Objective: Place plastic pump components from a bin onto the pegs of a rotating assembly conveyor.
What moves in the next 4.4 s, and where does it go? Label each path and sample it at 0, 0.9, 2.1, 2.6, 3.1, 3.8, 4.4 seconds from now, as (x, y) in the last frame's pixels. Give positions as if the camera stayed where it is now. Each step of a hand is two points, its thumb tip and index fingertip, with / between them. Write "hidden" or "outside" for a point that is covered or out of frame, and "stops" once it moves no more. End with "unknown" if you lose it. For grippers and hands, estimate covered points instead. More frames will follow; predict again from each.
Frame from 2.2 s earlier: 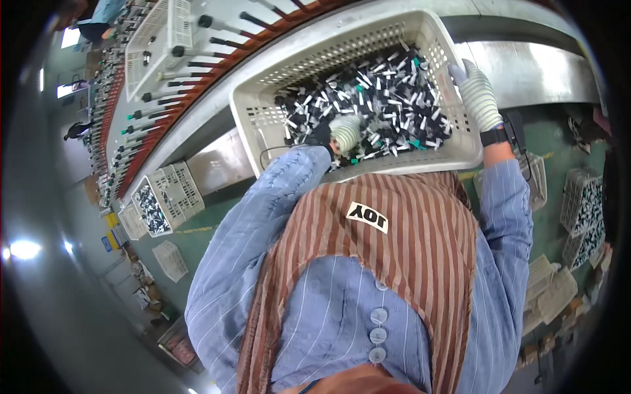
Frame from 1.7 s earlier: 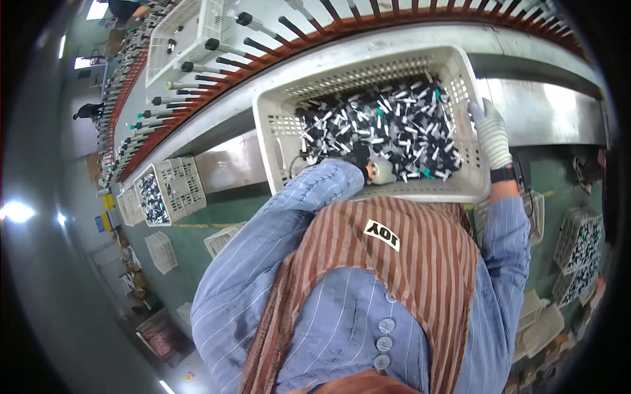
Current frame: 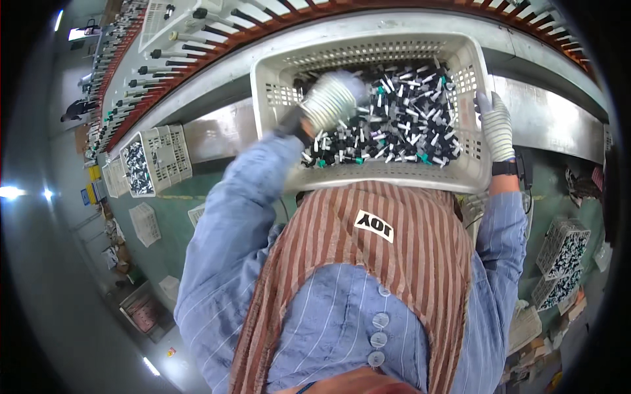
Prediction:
black plastic pump head: (361, 96) outside (210, 19) stops
black plastic pump head: hidden hidden (384, 112) outside outside stops
left hand: (344, 95)/(350, 87) outside (383, 119)/(384, 116) outside (294, 1)/outside (356, 124)/(363, 118) (371, 78)/(379, 87)
right hand: (479, 93)/(483, 92) (481, 103)/(488, 99) (478, 97)/(485, 94) (481, 96)/(481, 98) (479, 85)/(485, 85) (469, 74)/(477, 77) (483, 89)/(495, 90)

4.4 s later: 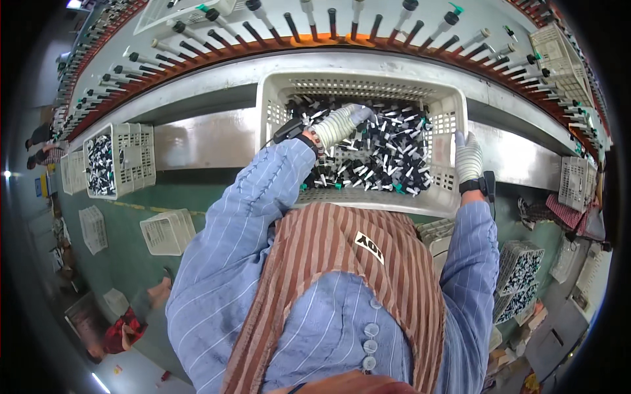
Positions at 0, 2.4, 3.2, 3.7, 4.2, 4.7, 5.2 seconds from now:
black plastic pump head: hidden hidden hidden hidden hidden (368, 125) (358, 135)
left hand: (368, 111)/(370, 120) (352, 149)/(348, 147) outside/(256, 0) (325, 93)/(319, 84) (395, 118)/(391, 113) (368, 140)/(368, 127) (366, 138)/(364, 124)
right hand: (459, 132)/(469, 134) (455, 126)/(464, 129) (465, 143)/(469, 136) (343, 155)/(337, 148) (388, 164)/(390, 157) (385, 122)/(383, 128) (366, 126)/(367, 124)

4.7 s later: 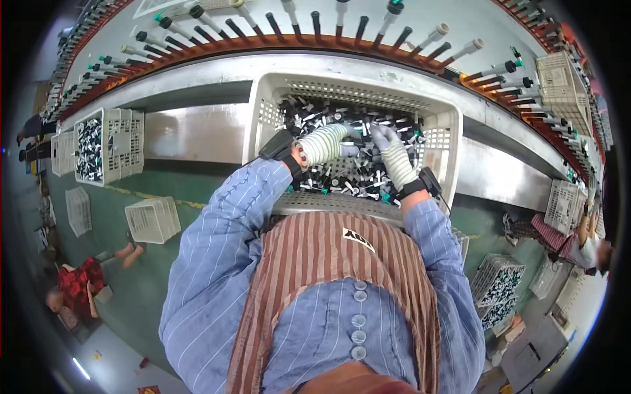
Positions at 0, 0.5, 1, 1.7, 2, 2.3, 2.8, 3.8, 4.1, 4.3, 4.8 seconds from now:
black plastic pump head: (359, 132) (348, 142) (342, 13) (306, 2) (306, 2) (306, 2) (306, 2) (306, 2) (306, 2) hidden hidden
black plastic pump head: hidden hidden hidden (192, 79) (117, 57) (120, 46) (59, 97) stops
black plastic pump head: hidden hidden hidden hidden hidden hidden hidden (105, 143) (111, 130) (123, 129) (118, 71)
black plastic pump head: hidden hidden hidden hidden hidden hidden hidden hidden (76, 142) (80, 130) (103, 131)
left hand: (355, 150)/(357, 136) (353, 147)/(354, 132) (345, 0)/outside (271, 72)/(279, 64) (127, 44)/(144, 39) (149, 23)/(156, 27) (150, 40)/(147, 39) (107, 150)/(104, 139) (106, 128)/(113, 123) (117, 116)/(126, 119) (117, 65)/(117, 60)
right hand: (375, 133)/(373, 138) (354, 135)/(355, 133) (401, 117)/(392, 122) (266, 65)/(257, 51) (250, 106)/(245, 86) (261, 110)/(256, 99) (251, 99)/(251, 91) (106, 139)/(107, 131) (107, 138)/(107, 127) (118, 124)/(122, 114) (167, 107)/(169, 107)

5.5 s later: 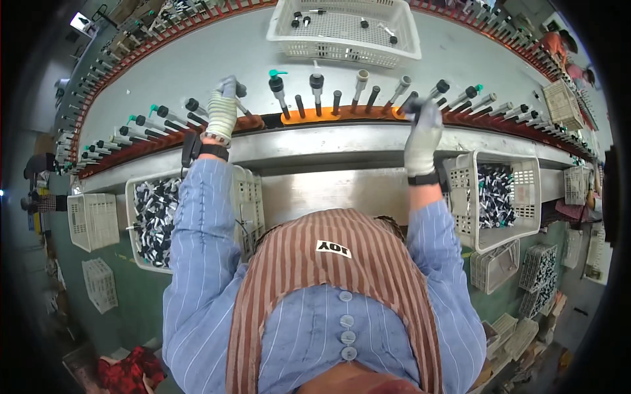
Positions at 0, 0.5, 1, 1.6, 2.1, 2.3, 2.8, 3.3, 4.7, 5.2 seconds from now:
black plastic pump head: (411, 106) (358, 81) (231, 90) (231, 90) (231, 90) (231, 90) (231, 90) hidden hidden hidden
black plastic pump head: hidden hidden hidden (182, 237) (173, 239) (197, 196) (326, 55) (283, 74) hidden hidden
black plastic pump head: hidden hidden hidden hidden hidden (217, 171) (386, 184) (455, 132) (336, 193) (395, 225)
left hand: (234, 79)/(242, 86) (162, 194)/(160, 186) (244, 224)/(245, 212) (188, 234)/(185, 229) (175, 244)/(174, 232) (192, 195)/(203, 195) (324, 42)/(331, 54) (278, 59)/(284, 74) (284, 216)/(280, 209) (225, 222)/(218, 213)
right hand: (431, 103)/(413, 104) (366, 55)/(367, 70) (337, 111)/(346, 96) (195, 206)/(193, 201) (197, 214)/(194, 206) (214, 177)/(216, 173) (388, 164)/(382, 171) (473, 125)/(457, 124) (340, 186)/(341, 195) (390, 216)/(389, 219)

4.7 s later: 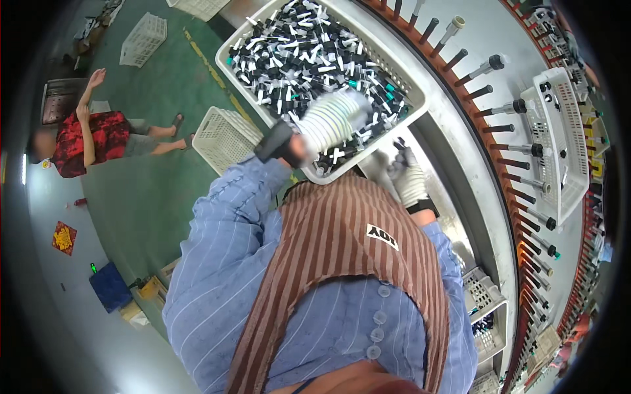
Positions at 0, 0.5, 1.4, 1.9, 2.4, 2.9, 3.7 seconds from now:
black plastic pump head: (400, 150) (414, 209) (439, 239) (481, 270) (521, 285) hidden hidden
black plastic pump head: hidden (317, 65) (424, 236) (559, 204) (532, 164) hidden hidden
left hand: (363, 115)/(364, 110) (319, 80)/(320, 71) (418, 238)/(430, 233) (564, 208)/(557, 205) (547, 160)/(530, 162) (484, 174)/(487, 167) (344, 113)/(343, 113)
right hand: (408, 148)/(402, 154) (420, 199)/(415, 202) (448, 231)/(442, 230) (499, 267)/(490, 263) (529, 298)/(524, 286) (545, 275)/(545, 270) (383, 162)/(378, 148)

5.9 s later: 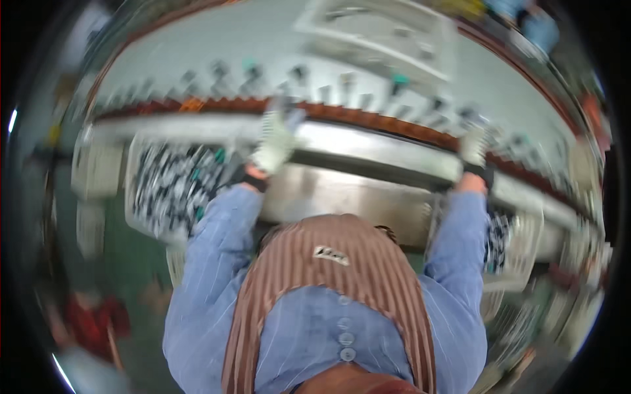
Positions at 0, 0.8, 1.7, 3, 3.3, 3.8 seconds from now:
black plastic pump head: hidden (196, 208) (222, 184) hidden hidden hidden
black plastic pump head: hidden hidden (265, 197) (436, 109) (429, 98) (362, 89)
left hand: (300, 121)/(298, 100) (191, 214)/(195, 208) (217, 169)/(223, 160) (253, 108)/(245, 93) (180, 159)/(183, 151) (179, 201)/(180, 195)
right hand: (471, 130)/(474, 126) (241, 190)/(224, 187) (283, 214)/(275, 202) (445, 98)/(434, 104) (437, 87)/(432, 92) (244, 190)/(233, 186)

